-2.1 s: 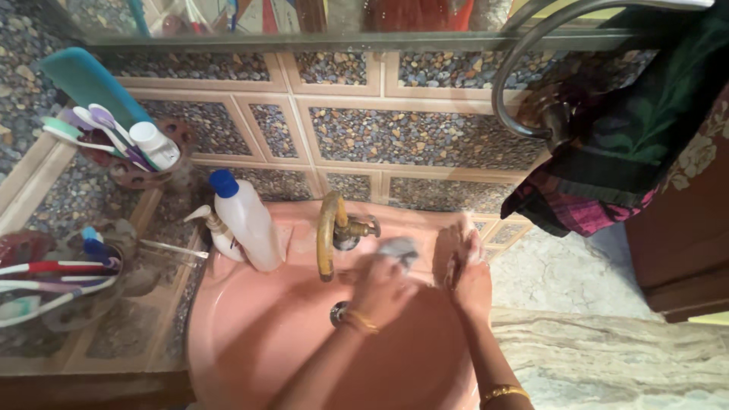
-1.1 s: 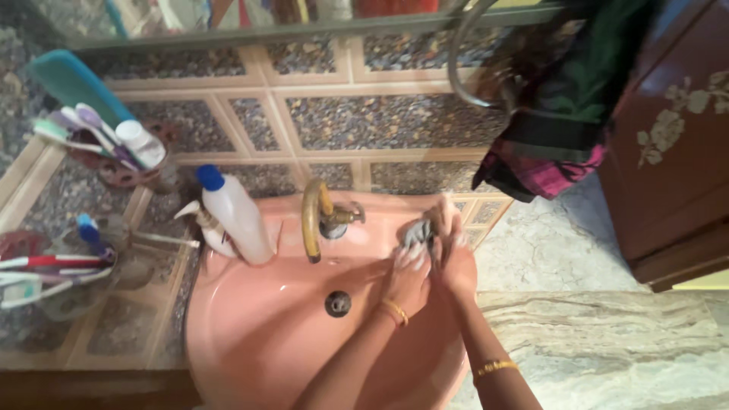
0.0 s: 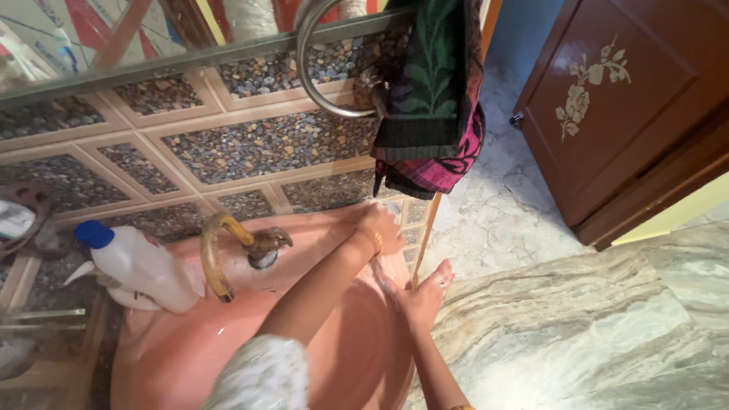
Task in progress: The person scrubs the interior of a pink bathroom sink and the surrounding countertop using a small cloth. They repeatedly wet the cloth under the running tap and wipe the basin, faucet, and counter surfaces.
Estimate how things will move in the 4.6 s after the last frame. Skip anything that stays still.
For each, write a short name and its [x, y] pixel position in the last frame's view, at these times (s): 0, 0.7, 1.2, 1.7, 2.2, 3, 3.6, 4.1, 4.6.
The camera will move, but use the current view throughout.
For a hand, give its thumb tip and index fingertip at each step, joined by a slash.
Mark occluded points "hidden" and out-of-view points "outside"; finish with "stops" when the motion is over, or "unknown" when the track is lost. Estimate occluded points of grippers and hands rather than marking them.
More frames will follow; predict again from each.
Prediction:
small grey scrubbing cloth: hidden [369, 272] [395, 291] [397, 241] [383, 294] [364, 297] [371, 318] [375, 294] [319, 244]
left hand: [402, 241]/[390, 235] [350, 258]/[344, 237] [347, 268]/[340, 235] [349, 267]/[341, 234] [348, 265]/[340, 234] [347, 267]/[339, 234] [347, 266]/[342, 236] [384, 295]/[382, 270] [344, 264]/[323, 242]
right hand: [385, 279]/[447, 265] [387, 262]/[404, 251] [400, 285]/[411, 269] [388, 219]/[384, 231] [399, 278]/[410, 267] [355, 260]/[378, 226] [355, 284]/[351, 254] [367, 268]/[385, 232] [371, 251]/[376, 220]

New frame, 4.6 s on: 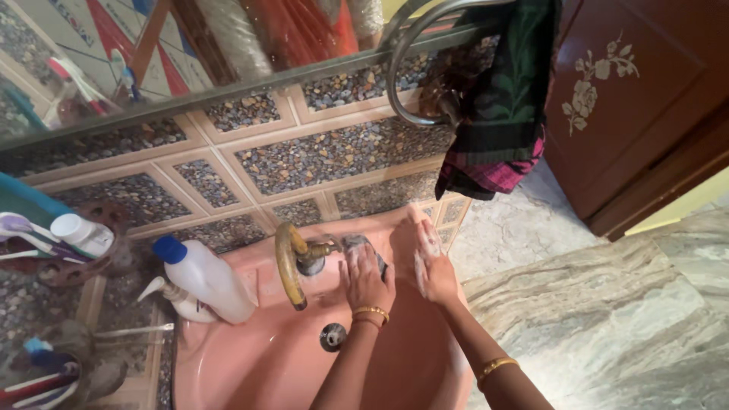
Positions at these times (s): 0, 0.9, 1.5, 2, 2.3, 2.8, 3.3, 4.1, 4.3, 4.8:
small grey scrubbing cloth: [362, 249] [401, 244] [394, 301] [380, 295] [399, 286] [391, 298] [427, 346] [448, 331] [446, 360] [448, 306]
left hand: [388, 268]/[365, 247] [426, 274]/[414, 245] [418, 287]/[411, 283] [417, 275]/[403, 268] [429, 274]/[412, 264] [395, 271]/[370, 258] [438, 299]/[413, 271] [480, 385]/[469, 341] [453, 403]/[462, 368] [440, 320]/[442, 301]
right hand: [419, 255]/[422, 223] [415, 255]/[414, 227] [425, 289]/[420, 259] [429, 287]/[419, 259] [430, 286]/[418, 258] [431, 287]/[418, 262] [432, 282]/[419, 259] [457, 300]/[455, 287] [465, 347]/[488, 329] [453, 322]/[466, 317]

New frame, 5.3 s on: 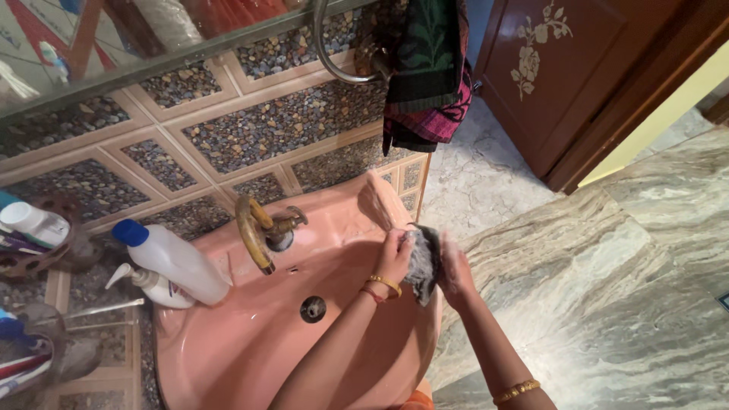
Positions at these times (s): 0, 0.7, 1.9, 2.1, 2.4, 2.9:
small grey scrubbing cloth: [421, 262] [398, 258] [418, 253] [416, 252] [418, 246] [413, 232]
left hand: [410, 240]/[409, 239] [369, 232]/[359, 220] [354, 237]/[339, 210] stops
right hand: [442, 241]/[432, 253] [407, 262]/[415, 246] [413, 271]/[431, 267] [405, 270]/[427, 256] [401, 266]/[420, 242] [396, 248]/[420, 229]

